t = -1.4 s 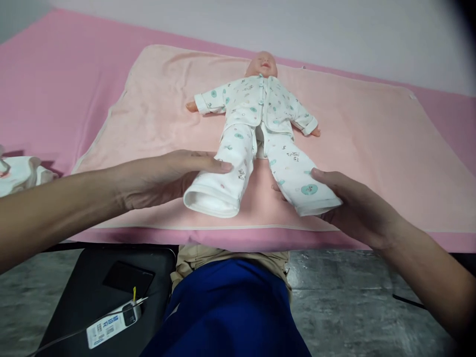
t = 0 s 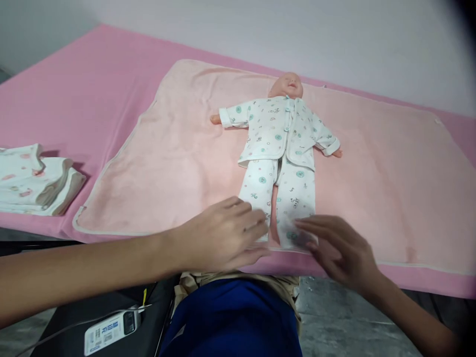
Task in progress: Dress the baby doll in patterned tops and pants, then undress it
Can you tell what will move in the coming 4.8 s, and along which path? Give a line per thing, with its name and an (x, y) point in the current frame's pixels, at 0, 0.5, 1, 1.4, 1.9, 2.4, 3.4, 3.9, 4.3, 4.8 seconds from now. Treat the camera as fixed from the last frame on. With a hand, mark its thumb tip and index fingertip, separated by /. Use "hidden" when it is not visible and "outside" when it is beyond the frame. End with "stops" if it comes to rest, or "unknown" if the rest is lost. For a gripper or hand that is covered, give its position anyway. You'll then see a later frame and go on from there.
white baby top with green print: (280, 131) (287, 120) (285, 124) (284, 123) (282, 124) (281, 123) (280, 131) stops
left hand: (269, 246)/(265, 234) (284, 137)/(278, 130) (283, 133)/(279, 134) (284, 133)/(282, 136) (284, 132)/(280, 136) (285, 128)/(277, 135) (287, 114)/(277, 116) (289, 112)/(280, 117) (290, 113)/(282, 117) (290, 114)/(285, 120)
right hand: (306, 241)/(295, 224) (294, 145)/(295, 156) (294, 128)/(295, 127) (294, 123)/(294, 131) (290, 128)/(292, 129) (285, 134)/(293, 129) (299, 113)/(296, 109) (293, 113)/(296, 113) (294, 114)/(288, 110) (290, 116)/(290, 114)

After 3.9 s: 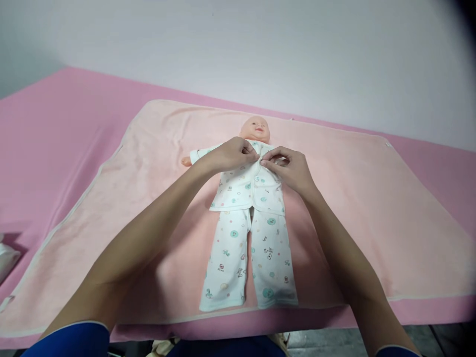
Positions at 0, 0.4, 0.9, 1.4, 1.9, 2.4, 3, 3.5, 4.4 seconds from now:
left hand: (258, 161)/(250, 165) (259, 161)/(252, 165) (259, 162)/(255, 166) (253, 166)/(254, 160) (250, 168)/(252, 159) (253, 152)/(249, 148) (256, 143)/(258, 144) (259, 146)/(257, 145) (250, 143)/(245, 136)
right hand: (261, 162)/(265, 160) (263, 162)/(257, 159) (260, 163)/(260, 161) (259, 162)/(260, 159) (258, 163)/(258, 160) (266, 152)/(264, 143) (258, 143)/(262, 141) (259, 146)/(261, 141) (267, 149)/(271, 144)

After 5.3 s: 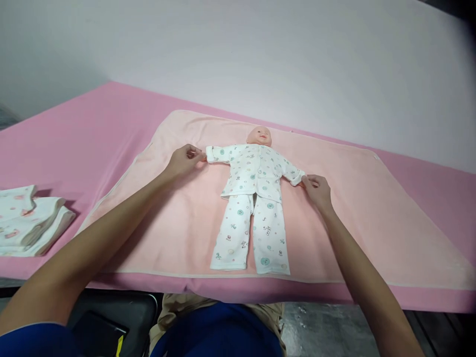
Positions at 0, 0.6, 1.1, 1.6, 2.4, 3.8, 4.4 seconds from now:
left hand: (207, 154)/(203, 154) (208, 158)/(204, 154) (256, 173)/(253, 173) (256, 173)/(250, 173) (256, 171)/(253, 173) (259, 159)/(254, 158) (261, 157)/(255, 158)
right hand: (303, 177)/(303, 180) (303, 178)/(308, 174) (259, 175)/(261, 177) (258, 175)/(262, 175) (258, 172)/(264, 168) (260, 159)/(265, 161) (259, 160)/(265, 158)

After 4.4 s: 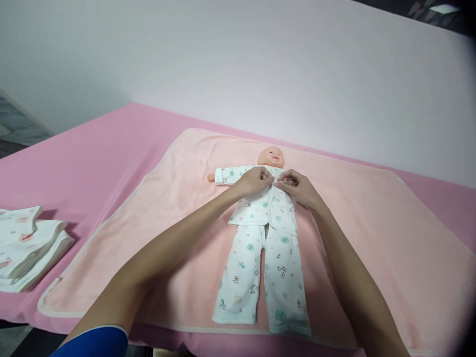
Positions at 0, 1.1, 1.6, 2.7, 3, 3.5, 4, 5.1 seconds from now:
white baby pants with green print: (263, 275) (263, 275) (263, 275) (263, 275) (263, 275) (263, 275) (263, 275) (266, 259)
white baby top with green print: (266, 198) (266, 202) (267, 202) (267, 201) (269, 200) (267, 189) stops
left hand: (274, 182)/(268, 183) (273, 170)/(264, 173) (274, 170)/(261, 170) (275, 168)/(267, 172) (271, 180)/(270, 177) (265, 218)/(261, 212) (207, 185)/(203, 191) (262, 229)/(247, 208)
right hand: (273, 185)/(279, 181) (273, 170)/(277, 172) (275, 168)/(279, 173) (277, 166)/(281, 174) (288, 182)/(287, 182) (271, 229)/(278, 217) (329, 220)/(343, 233) (274, 231)/(286, 215)

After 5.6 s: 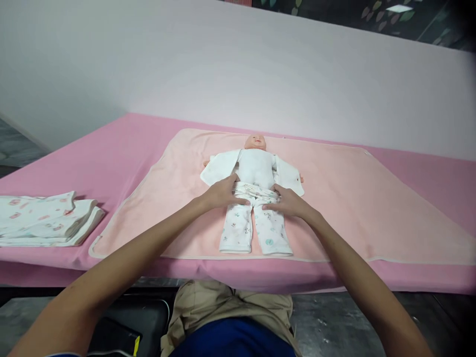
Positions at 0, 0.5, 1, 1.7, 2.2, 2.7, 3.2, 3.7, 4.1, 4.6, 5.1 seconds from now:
white baby pants with green print: (255, 215) (254, 218) (254, 220) (255, 244) (274, 210) (300, 160) hidden hidden hidden hidden hidden
left hand: (251, 204)/(238, 188) (236, 236)/(238, 189) (235, 244)/(239, 198) (229, 261)/(228, 245) (269, 176)/(233, 175) (260, 41)/(247, 54) outside unknown
right hand: (262, 208)/(272, 197) (270, 240)/(269, 197) (269, 245)/(269, 198) (273, 255)/(284, 258) (316, 221)/(321, 181) (390, 80)/(380, 69) unknown

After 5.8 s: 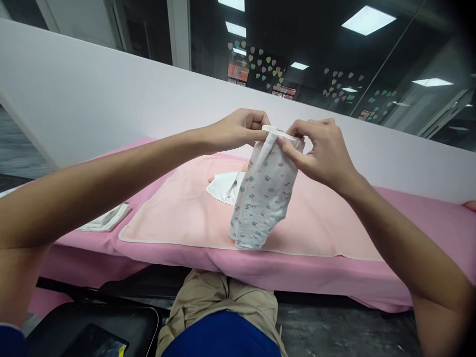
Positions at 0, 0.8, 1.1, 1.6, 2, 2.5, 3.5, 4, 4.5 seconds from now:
white baby pants with green print: (266, 188) (255, 170) (263, 169) (266, 170) (265, 174) (270, 163) (130, 169) (114, 183) (125, 181)
left hand: (286, 140)/(269, 139) (284, 118)/(274, 106) (277, 129)/(273, 107) (276, 131)/(270, 120) (287, 124)/(274, 121) (263, 186)/(264, 177) unknown
right hand: (279, 141)/(285, 145) (281, 119)/(282, 108) (283, 121)/(283, 113) (279, 129)/(282, 125) (276, 135)/(280, 123) (269, 115)/(272, 126) (164, 178)/(168, 180) (148, 189)/(154, 191) (177, 184)/(181, 184)

